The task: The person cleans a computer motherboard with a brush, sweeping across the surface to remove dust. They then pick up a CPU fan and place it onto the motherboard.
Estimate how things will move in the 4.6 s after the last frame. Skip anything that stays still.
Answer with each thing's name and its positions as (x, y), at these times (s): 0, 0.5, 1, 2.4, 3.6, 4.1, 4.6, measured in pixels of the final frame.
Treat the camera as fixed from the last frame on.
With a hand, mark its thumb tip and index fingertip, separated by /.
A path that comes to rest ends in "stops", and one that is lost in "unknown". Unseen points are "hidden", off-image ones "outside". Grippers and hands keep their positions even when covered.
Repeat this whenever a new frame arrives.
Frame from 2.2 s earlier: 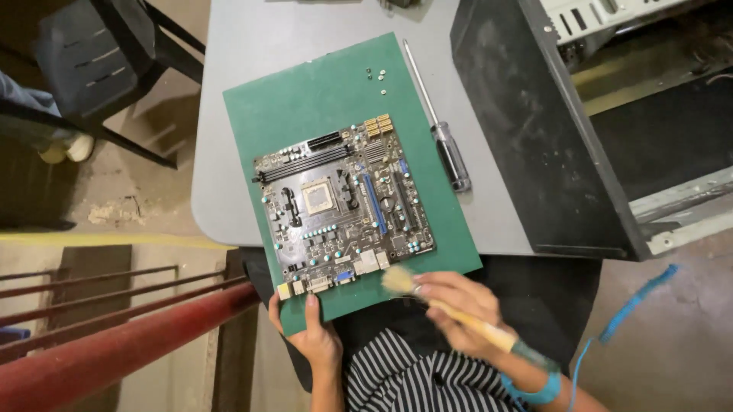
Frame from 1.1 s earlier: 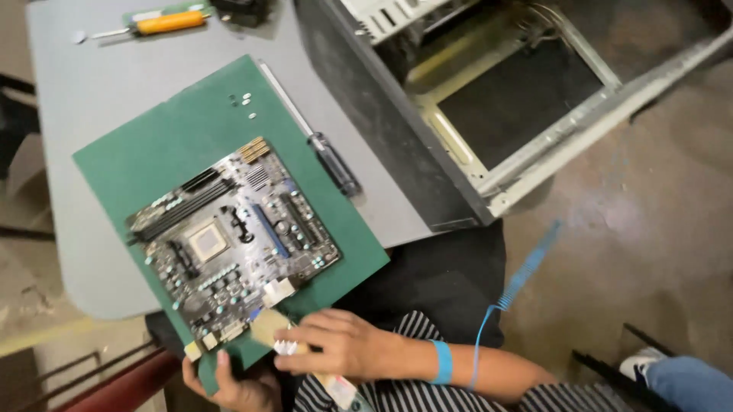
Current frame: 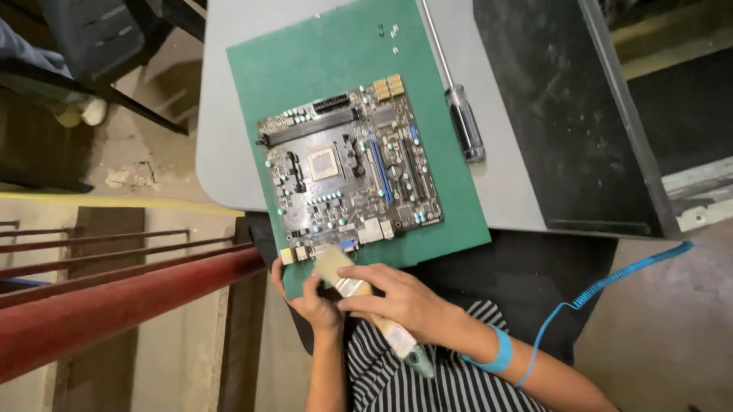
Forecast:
wooden-handled paintbrush: (372, 307) (399, 249) (247, 183) (450, 36) (495, 108) stops
left hand: (311, 274)/(282, 259) (321, 268)/(285, 261) (325, 267)/(293, 257) (301, 274)/(280, 254) (278, 226)/(263, 206) outside outside
right hand: (355, 316)/(340, 301) (357, 248)/(353, 236) (234, 204)/(256, 204) (440, 40)/outside (462, 158)/(462, 136) (464, 155)/(467, 131) (464, 152)/(467, 129)

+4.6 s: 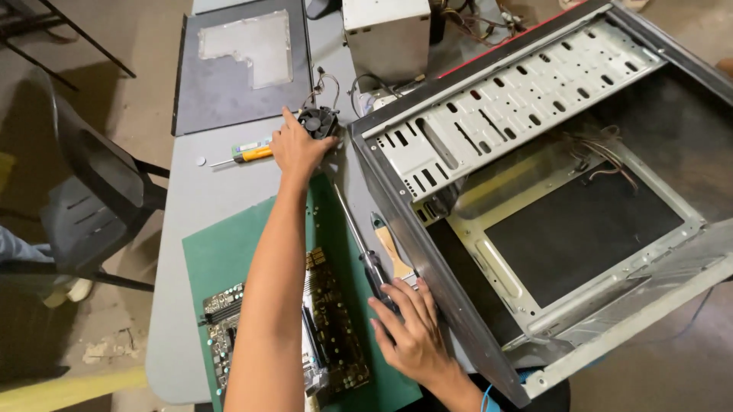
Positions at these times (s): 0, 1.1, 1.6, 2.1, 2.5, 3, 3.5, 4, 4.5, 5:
black CPU fan with heatsink: (317, 122) (272, 244) (303, 345) (300, 366) (326, 367) (332, 395) (351, 406) (383, 383) (400, 351) (377, 345)
green work mat: (304, 315) (304, 315) (304, 315) (304, 315) (304, 315) (304, 315) (304, 315) (304, 315) (287, 321) (276, 327)
computer motherboard: (292, 334) (292, 334) (292, 334) (292, 334) (292, 334) (292, 334) (292, 334) (292, 334) (283, 347) (271, 354)
left hand: (337, 138)/(282, 109) (289, 279)/(233, 213) (318, 406)/(268, 317) outside/(245, 348) outside outside outside outside outside outside
right hand: (375, 319)/(370, 301) (371, 333)/(372, 316) (341, 356)/(330, 310) (328, 369)/(326, 319) (341, 383)/(335, 333) (356, 406)/(352, 337) (371, 408)/(368, 342) (391, 402)/(379, 338) (410, 360)/(400, 312) (388, 342)/(384, 311)

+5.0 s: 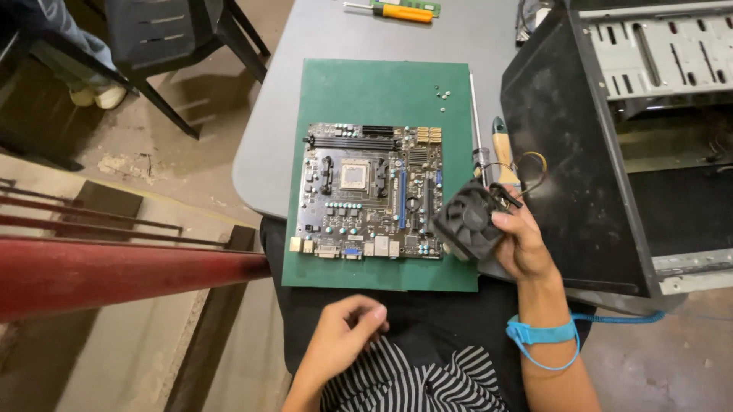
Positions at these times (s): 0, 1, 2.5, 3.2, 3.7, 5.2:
black CPU fan with heatsink: (473, 220) (421, 295) (456, 302) (459, 307) (475, 320) (349, 162)
left hand: (382, 308)/(387, 320) (411, 301)/(397, 267) (410, 296)/(413, 286) (416, 303)/(419, 289) (429, 319)/(431, 312) (314, 169)/(318, 155)
right hand: (497, 215)/(496, 192) (453, 304)/(451, 271) (481, 295)/(465, 272) (484, 298)/(469, 277) (497, 303)/(481, 291) (366, 150)/(372, 138)

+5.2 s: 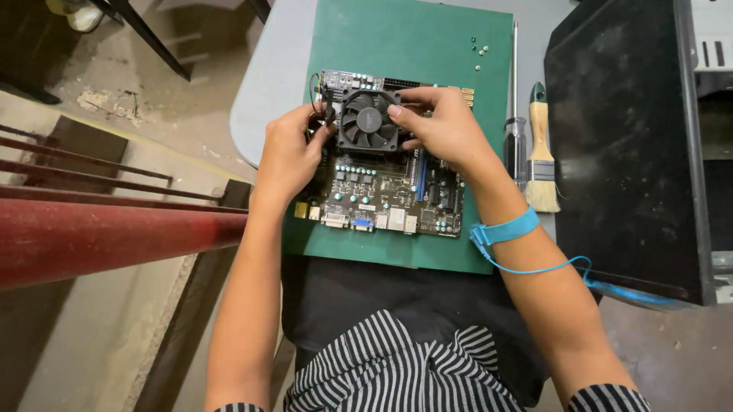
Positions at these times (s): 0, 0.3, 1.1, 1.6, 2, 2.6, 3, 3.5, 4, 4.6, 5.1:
left hand: (328, 126)/(333, 109) (331, 124)/(335, 111) (337, 122)/(338, 108) (336, 129)/(339, 114) (331, 128)/(333, 113) (327, 133)/(332, 110) (349, 133)/(338, 117) (327, 143)/(335, 111) (331, 137)/(336, 111) (343, 159)/(337, 113) (350, 161)/(329, 85)
right hand: (391, 109)/(398, 94) (389, 106)/(397, 94) (396, 102)/(396, 99) (394, 103)/(393, 98) (403, 117)/(403, 95) (407, 143)/(403, 131) (408, 142)/(404, 136) (420, 139)/(417, 128) (413, 140)/(412, 132) stops

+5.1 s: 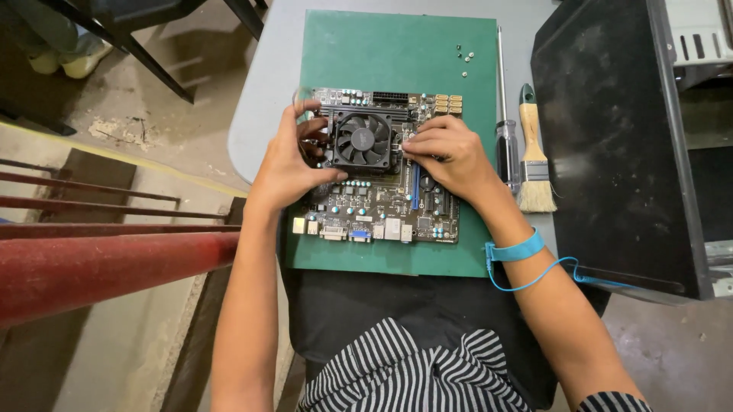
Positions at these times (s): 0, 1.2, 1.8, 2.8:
left hand: (343, 178)/(317, 107) (324, 165)/(325, 114) (328, 141)/(331, 115) (323, 147)/(328, 114)

